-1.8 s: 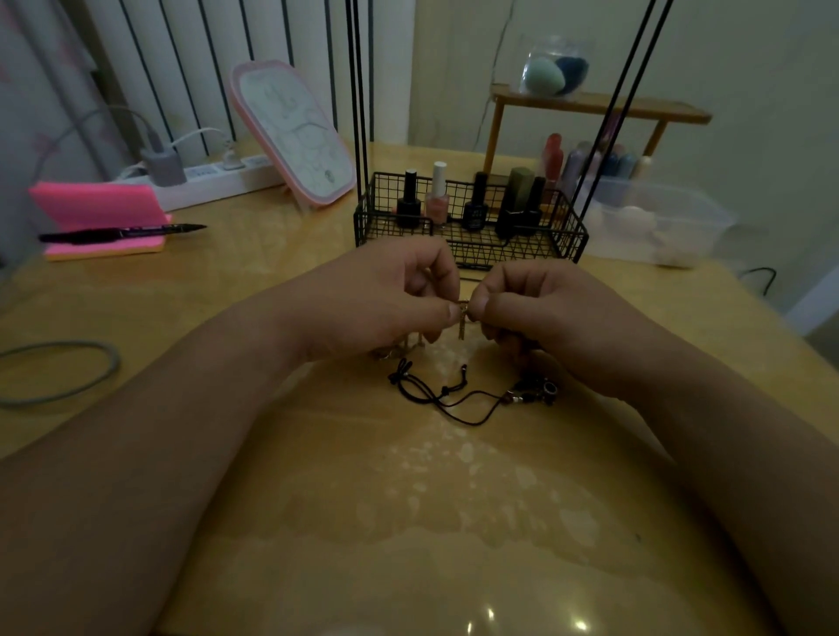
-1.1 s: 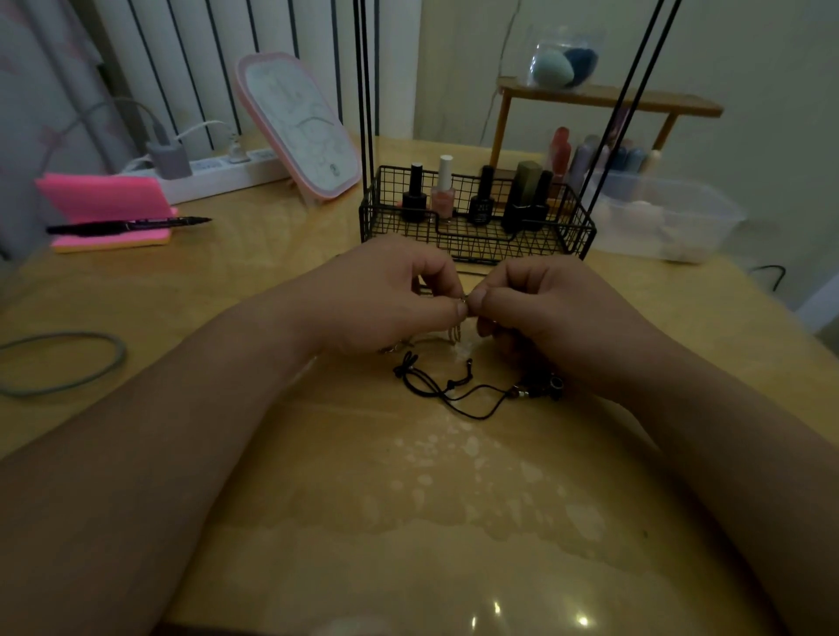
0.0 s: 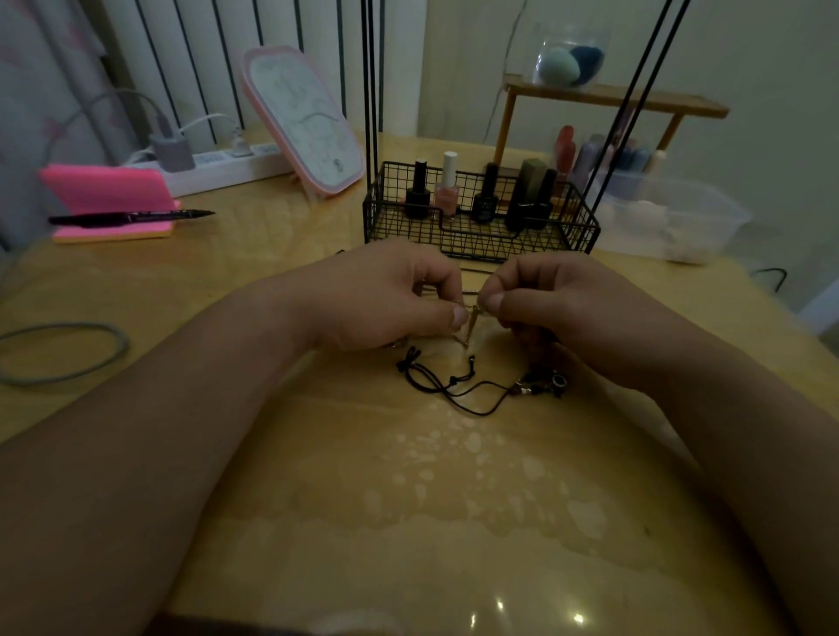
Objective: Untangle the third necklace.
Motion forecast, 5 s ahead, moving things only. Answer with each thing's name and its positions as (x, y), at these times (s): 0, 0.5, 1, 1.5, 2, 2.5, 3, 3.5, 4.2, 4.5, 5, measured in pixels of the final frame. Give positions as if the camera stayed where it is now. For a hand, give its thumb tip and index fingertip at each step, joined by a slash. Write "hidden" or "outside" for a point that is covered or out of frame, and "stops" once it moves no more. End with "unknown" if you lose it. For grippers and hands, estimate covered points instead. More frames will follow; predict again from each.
gold chain necklace: (473, 313) (472, 293) (486, 277) (468, 300) (471, 301) (469, 304) (471, 301) (469, 302) (470, 301) (472, 305) (464, 300)
left hand: (468, 317)/(457, 323) (462, 329)/(472, 328) (451, 318)/(444, 311) (450, 301)/(475, 269) (464, 300)/(467, 306) (463, 304)/(475, 296) (471, 296)/(466, 305) (461, 290)/(462, 300) (475, 303)/(465, 311) (465, 287)/(462, 309) (458, 304)/(453, 313)
right hand: (490, 304)/(484, 312) (492, 295)/(485, 303) (505, 282)/(498, 290) (482, 299)/(474, 307) (480, 295)/(479, 306) (481, 300)/(479, 313) (482, 292)/(484, 312) (491, 278)/(482, 312) (480, 292)/(476, 314) (483, 293)/(477, 312) (475, 306)/(473, 306)

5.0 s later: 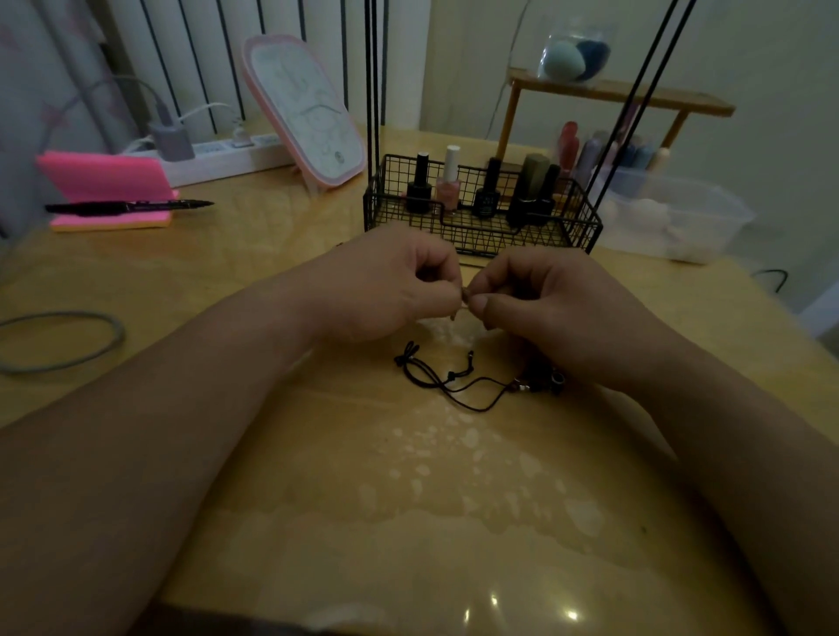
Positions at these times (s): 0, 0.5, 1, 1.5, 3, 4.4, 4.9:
left hand: (457, 299)/(453, 307) (464, 295)/(462, 297) (460, 292)/(471, 297) (453, 293)/(465, 308) (467, 308)/(463, 294) (466, 290)/(463, 301) (460, 287)/(459, 290)
right hand: (475, 301)/(472, 301) (488, 283)/(480, 304) (486, 280)/(480, 301) (480, 275)/(476, 286) (488, 295)/(488, 313) (471, 302)/(470, 309) (477, 287)/(472, 293)

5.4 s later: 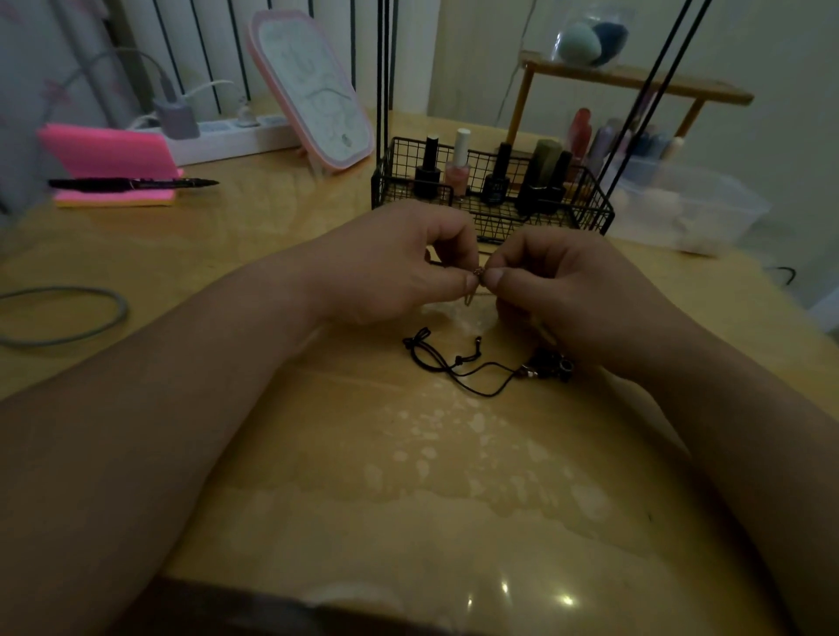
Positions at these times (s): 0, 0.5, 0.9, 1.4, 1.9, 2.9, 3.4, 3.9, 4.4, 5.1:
gold chain necklace: (478, 277) (478, 280) (482, 283) (480, 276) (473, 284) (474, 287) (487, 267) (494, 259) (496, 269) (483, 262)
left hand: (474, 281)/(473, 277) (468, 268)/(477, 265) (474, 282)/(478, 272) (482, 283)/(477, 289) (470, 276)/(468, 292) (483, 274)/(457, 284) (477, 261)/(474, 268) (480, 255)/(471, 266) (475, 266)/(471, 269) (454, 252)/(452, 235)
right hand: (491, 274)/(489, 285) (493, 277)/(488, 294) (497, 278)/(493, 299) (490, 274)/(491, 286) (478, 283)/(483, 294) (485, 277)/(487, 290) (498, 263)/(495, 268) (504, 259)/(492, 275) (506, 260)/(498, 280) (502, 271)/(490, 279)

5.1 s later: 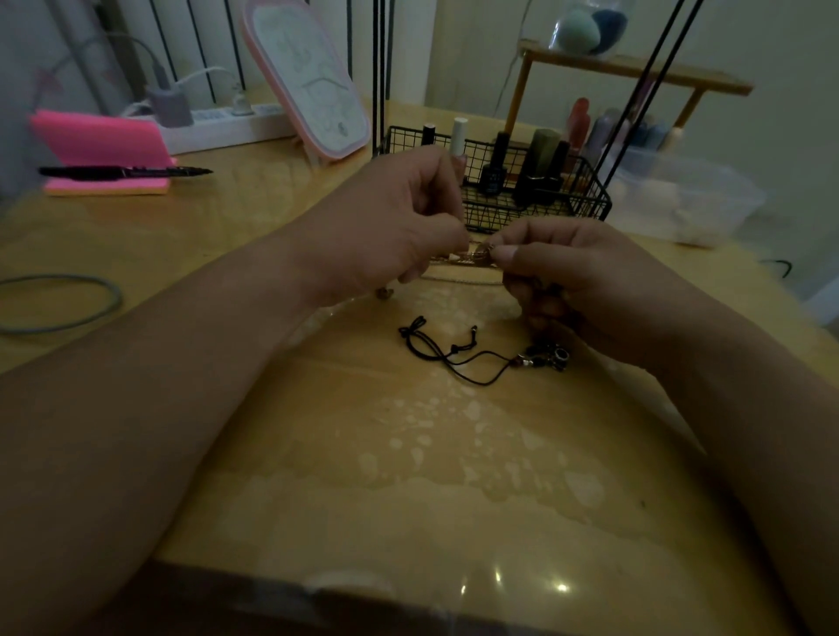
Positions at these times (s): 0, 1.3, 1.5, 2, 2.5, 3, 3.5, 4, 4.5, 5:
gold chain necklace: (480, 252) (487, 237) (483, 241) (489, 230) (507, 200) (511, 212) (496, 244) stops
left hand: (451, 242)/(449, 224) (458, 206)/(456, 207) (456, 208)/(454, 201) (459, 205)/(479, 218) (458, 196)/(466, 197) (459, 201)/(464, 194) (456, 222)/(467, 220) (487, 279)/(477, 255) (486, 281)/(475, 252) (486, 263)/(471, 259)
right hand: (499, 260)/(487, 268) (506, 254)/(473, 239) (506, 258)/(476, 225) (487, 285)/(489, 266) (520, 236)/(541, 228) (536, 194)/(529, 207) (518, 216)/(526, 232) (512, 220)/(517, 236) stops

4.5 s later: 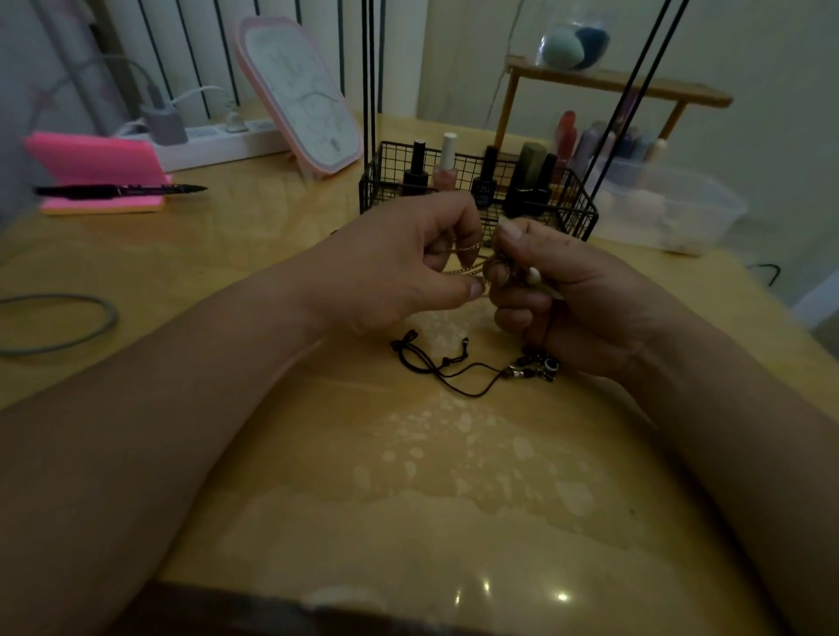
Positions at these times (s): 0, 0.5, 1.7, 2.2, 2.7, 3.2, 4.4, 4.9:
gold chain necklace: (488, 261) (489, 259) (471, 245) (491, 238) (504, 247) (496, 250) (489, 283) (488, 274)
left hand: (476, 293)/(464, 265) (475, 276)/(460, 272) (466, 244)/(460, 232) (478, 264)/(463, 254) (490, 259)/(484, 242) (482, 252)/(479, 253) (452, 280)/(427, 276) (481, 291)/(480, 293)
right hand: (498, 235)/(498, 247) (501, 233)/(503, 246) (481, 259)/(470, 281) (502, 233)/(488, 245) (527, 208)/(506, 207) (507, 213)/(483, 218) (505, 255)/(480, 253) (510, 252)/(484, 245)

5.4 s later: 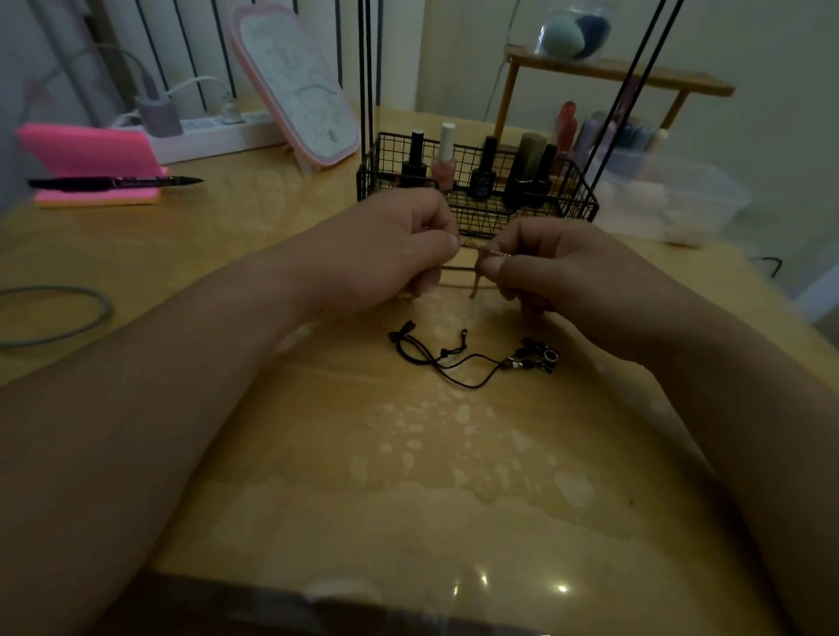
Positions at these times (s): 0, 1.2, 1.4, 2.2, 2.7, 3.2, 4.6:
gold chain necklace: (481, 257) (475, 268) (470, 275) (472, 262) (477, 269) (476, 274) (471, 275)
left hand: (454, 244)/(452, 256) (469, 275)/(465, 278) (459, 269)/(453, 273) (448, 256)/(459, 243) (468, 282)/(472, 275) (464, 265)/(466, 278) (451, 271)/(450, 267)

